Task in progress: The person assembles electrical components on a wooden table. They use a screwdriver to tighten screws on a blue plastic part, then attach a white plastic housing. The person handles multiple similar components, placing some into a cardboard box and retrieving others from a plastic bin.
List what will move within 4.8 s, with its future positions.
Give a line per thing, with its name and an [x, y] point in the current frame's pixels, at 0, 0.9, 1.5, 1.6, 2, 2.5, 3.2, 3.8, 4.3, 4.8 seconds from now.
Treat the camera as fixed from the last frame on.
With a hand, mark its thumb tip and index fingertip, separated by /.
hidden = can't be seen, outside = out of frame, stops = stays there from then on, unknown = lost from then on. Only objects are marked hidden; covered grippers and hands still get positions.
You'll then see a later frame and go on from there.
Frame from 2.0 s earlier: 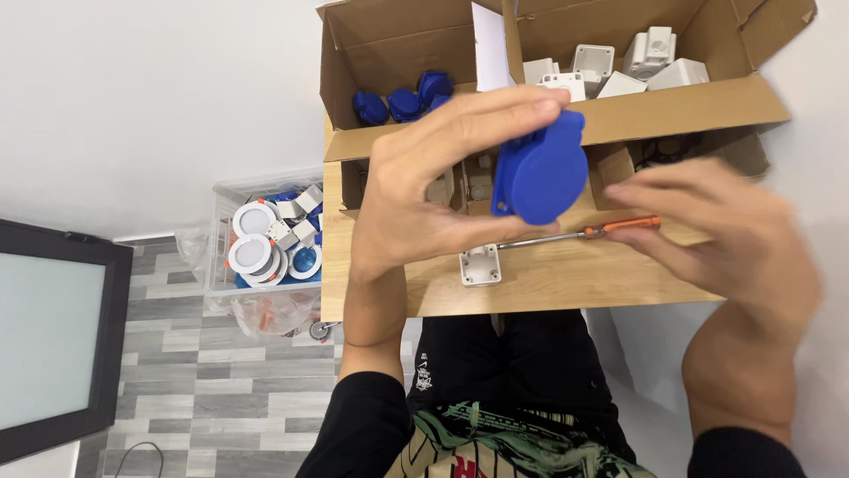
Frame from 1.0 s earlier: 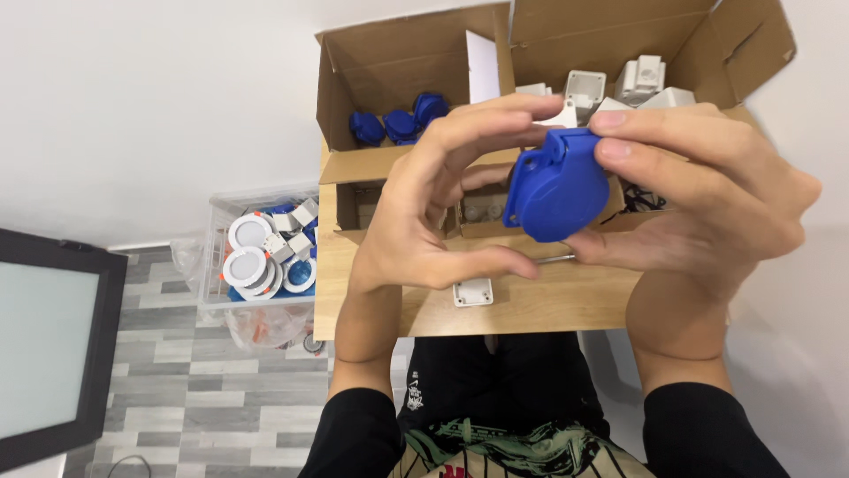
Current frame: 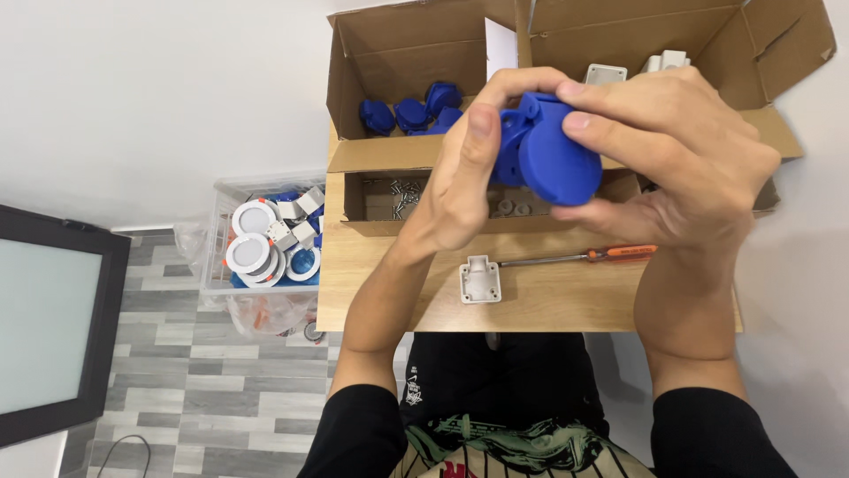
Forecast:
blue socket cover with black terminal block: [547, 150] [537, 135] [532, 119] [533, 121] [535, 139] [553, 141] [551, 144] [548, 136] [562, 143] [543, 135]
left hand: [487, 115]/[567, 94] [486, 90]/[582, 49] [519, 136]/[544, 34] [536, 155]/[539, 42] [567, 180]/[547, 95] [556, 196]/[543, 84] [558, 195]/[547, 96] [536, 184]/[536, 88] [536, 175]/[547, 111] [552, 180]/[537, 94]
right hand: [549, 205]/[575, 126] [526, 190]/[575, 103] [545, 179]/[578, 97] [573, 174]/[592, 90] [583, 166]/[597, 83] [597, 134]/[605, 131] [585, 155]/[613, 113] [609, 188]/[628, 103] [601, 123]/[622, 104] [583, 159]/[610, 100]

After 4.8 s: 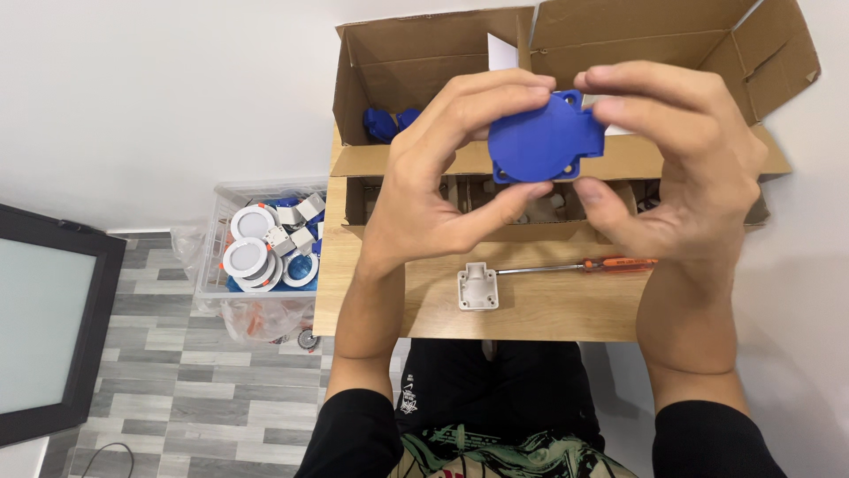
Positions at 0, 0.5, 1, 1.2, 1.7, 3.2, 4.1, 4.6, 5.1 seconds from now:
blue socket cover with black terminal block: [543, 137] [544, 119] [521, 114] [457, 91] [434, 82] hidden hidden hidden hidden
white plastic housing: [478, 287] [478, 287] [478, 287] [478, 287] hidden [534, 140] [542, 128] [547, 130] [541, 107]
left hand: [551, 181]/[538, 97] [557, 190]/[527, 71] [527, 144]/[522, 72] [476, 109]/[474, 31] [451, 106]/[439, 69] [547, 190]/[522, 88] [521, 167]/[517, 78] [533, 178]/[524, 78] [523, 166]/[506, 65]
right hand: [581, 162]/[607, 106] [576, 136]/[607, 123] [551, 146]/[572, 123] [500, 218]/[503, 172] [480, 291]/[464, 279] [560, 238]/[597, 60] [540, 218]/[614, 65] [557, 190]/[609, 61] [532, 170]/[607, 73]

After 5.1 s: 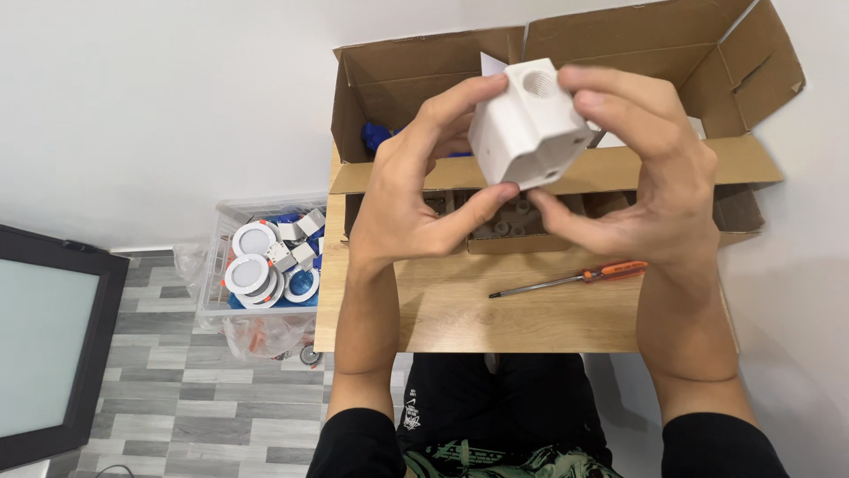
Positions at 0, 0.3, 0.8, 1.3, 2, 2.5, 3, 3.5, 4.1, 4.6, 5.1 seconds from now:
white plastic housing: [529, 126] [549, 150] [534, 147] [547, 137] [533, 158] [543, 137] [532, 154] [571, 94] [662, 94] hidden hidden
left hand: [513, 184]/[493, 89] [508, 178]/[518, 144] [527, 214]/[504, 74] [519, 183]/[517, 115] [507, 181]/[508, 90] [521, 176]/[509, 122] [522, 198]/[508, 98] [502, 146]/[504, 139] [477, 131]/[476, 133] [263, 207]/[249, 228] unknown
right hand: [523, 187]/[589, 95] [571, 203]/[598, 48] [517, 175]/[576, 108] [584, 207]/[584, 49] [530, 181]/[570, 139] [548, 192]/[576, 71] [528, 188]/[570, 94] [578, 131]/[614, 47] [681, 97]/[664, 57] [677, 121]/[696, 149] [519, 350]/[507, 345]

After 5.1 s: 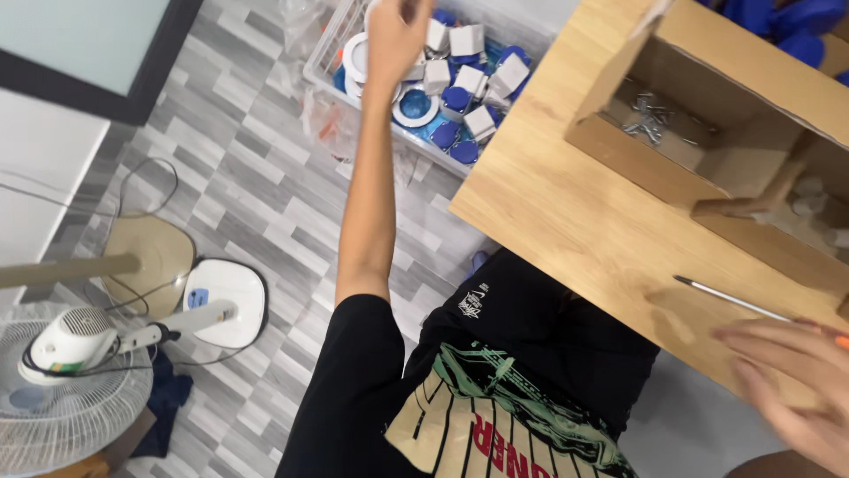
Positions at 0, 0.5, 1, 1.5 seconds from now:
assembled blue and white socket: [447, 134] [452, 113] [430, 93] [608, 307]
right hand: [750, 365]/[728, 346] [695, 331]/[695, 326] [699, 318]/[698, 311] [684, 321]/[698, 303]

